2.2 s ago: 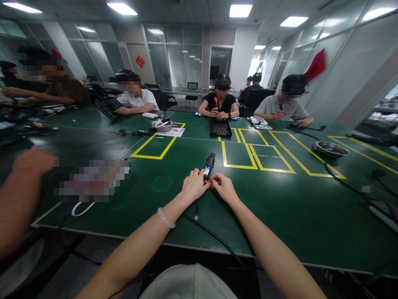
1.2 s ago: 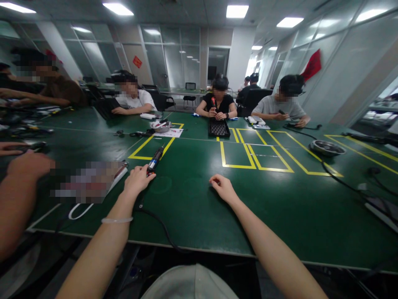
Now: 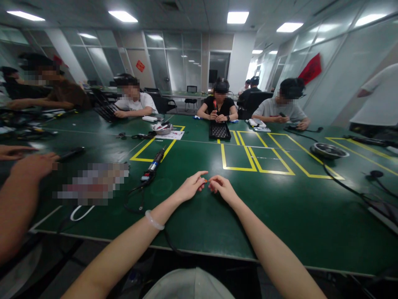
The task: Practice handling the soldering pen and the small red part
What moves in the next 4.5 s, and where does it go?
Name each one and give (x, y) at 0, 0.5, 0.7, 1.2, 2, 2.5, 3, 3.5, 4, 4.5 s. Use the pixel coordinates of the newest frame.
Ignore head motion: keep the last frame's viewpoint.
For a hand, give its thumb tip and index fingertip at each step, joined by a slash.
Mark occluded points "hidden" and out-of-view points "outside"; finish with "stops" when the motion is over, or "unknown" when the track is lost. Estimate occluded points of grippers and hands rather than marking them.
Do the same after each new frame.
black corded soldering pen with blue label: (154, 165) (154, 165) (154, 165) (154, 165) (157, 163) (185, 166) (209, 170) (208, 171) (207, 169) (173, 162)
left hand: (205, 179)/(208, 174) (209, 181)/(209, 181) (210, 184)/(209, 182) (206, 188)/(209, 185) (159, 178)/(153, 172) (187, 183)/(182, 175) (209, 190)/(205, 181) (210, 190)/(205, 179) (206, 185)/(204, 173) (172, 175)/(167, 165)

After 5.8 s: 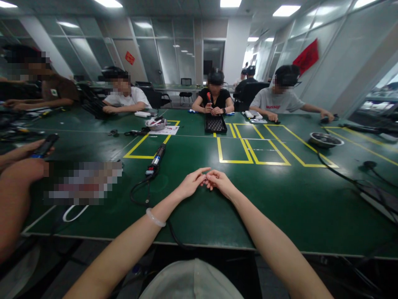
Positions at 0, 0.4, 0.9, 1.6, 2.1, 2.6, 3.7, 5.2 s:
black corded soldering pen with blue label: (156, 159) (156, 159) (156, 159) (160, 159) (194, 163) (202, 167) (166, 158) (154, 159)
small red part: hidden (205, 176) (203, 178) (202, 178) (200, 179) (200, 182) hidden (205, 176)
left hand: (207, 176)/(211, 169) (204, 178)/(204, 177) (190, 168)/(189, 161) (166, 174)/(159, 167) (195, 183)/(191, 173) (202, 187)/(199, 176) (167, 171)/(161, 168) (205, 176)/(205, 176)

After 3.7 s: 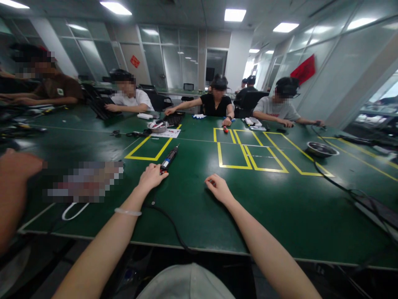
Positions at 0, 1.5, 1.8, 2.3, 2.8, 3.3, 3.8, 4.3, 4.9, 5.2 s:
black corded soldering pen with blue label: (168, 160) (158, 160) (158, 160) (158, 160) (160, 161) (192, 166) (203, 170) (203, 168) (200, 168) (198, 167)
small red part: hidden (205, 180) (204, 180) (204, 182) (204, 181) (202, 183) (200, 185) (201, 183) (192, 179) (190, 180)
left hand: (168, 173)/(162, 170) (205, 180)/(205, 180) (204, 183)/(205, 181) (167, 169)/(159, 157) (165, 173)/(158, 170) (193, 183)/(189, 174) (201, 189)/(199, 178) (203, 185)/(197, 180) (199, 184)/(192, 177) (196, 184)/(188, 176)

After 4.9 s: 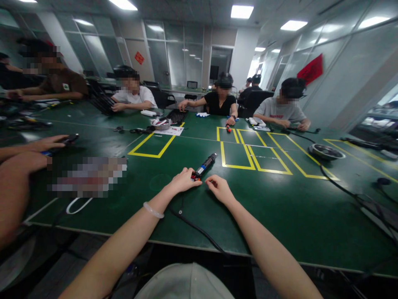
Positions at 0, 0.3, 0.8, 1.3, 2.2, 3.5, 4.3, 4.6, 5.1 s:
black corded soldering pen with blue label: (204, 166) (202, 166) (160, 157) (157, 156) (156, 159) (157, 156) (191, 164) (212, 170) (210, 171)
small red part: (195, 177) (193, 178) hidden hidden hidden (206, 181) (205, 180) (208, 183) (205, 185)
left hand: (202, 182)/(195, 175) (199, 183)/(191, 174) (163, 170)/(151, 166) (159, 168)/(153, 168) (210, 185)/(208, 184) (160, 171)/(152, 166) (192, 181)/(186, 174) (207, 190)/(204, 179) (207, 189)/(204, 180)

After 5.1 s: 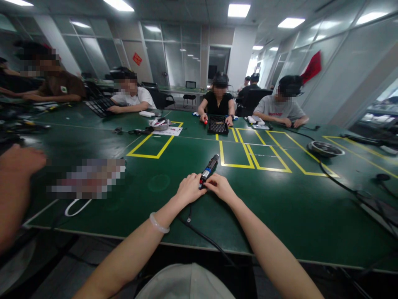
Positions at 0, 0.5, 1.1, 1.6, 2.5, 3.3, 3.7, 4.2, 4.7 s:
black corded soldering pen with blue label: (208, 170) (208, 168) (175, 157) (159, 157) (157, 160) (157, 160) (158, 158) (179, 161) (204, 168)
small red part: (204, 184) hidden hidden (160, 169) hidden (205, 181) stops
left hand: (206, 189)/(203, 180) (205, 184)/(200, 179) (175, 170)/(167, 165) (163, 170)/(156, 164) (207, 184)/(211, 180) (189, 170)/(189, 161) (161, 172)/(155, 167) (182, 177)/(176, 171) (200, 187)/(200, 173)

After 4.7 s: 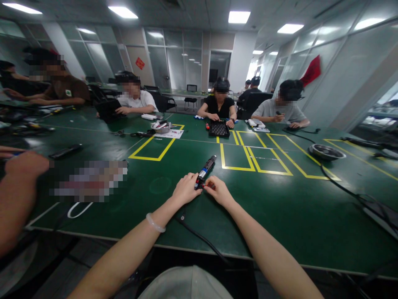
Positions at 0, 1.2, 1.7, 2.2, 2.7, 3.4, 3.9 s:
black corded soldering pen with blue label: (205, 171) (206, 171) (206, 169) (197, 164) (161, 159) (158, 161) (158, 161)
left hand: (201, 190)/(201, 176) (202, 189)/(200, 177) (203, 186)/(199, 178) (192, 179)/(189, 169) (163, 170)/(156, 166) (184, 166)/(184, 166) (209, 178)/(212, 174)
right hand: (206, 187)/(207, 187) (203, 186)/(202, 188) (205, 185)/(201, 186) (211, 183)/(207, 183) (210, 184)/(207, 185) (208, 185)/(206, 185) (209, 180)/(209, 185)

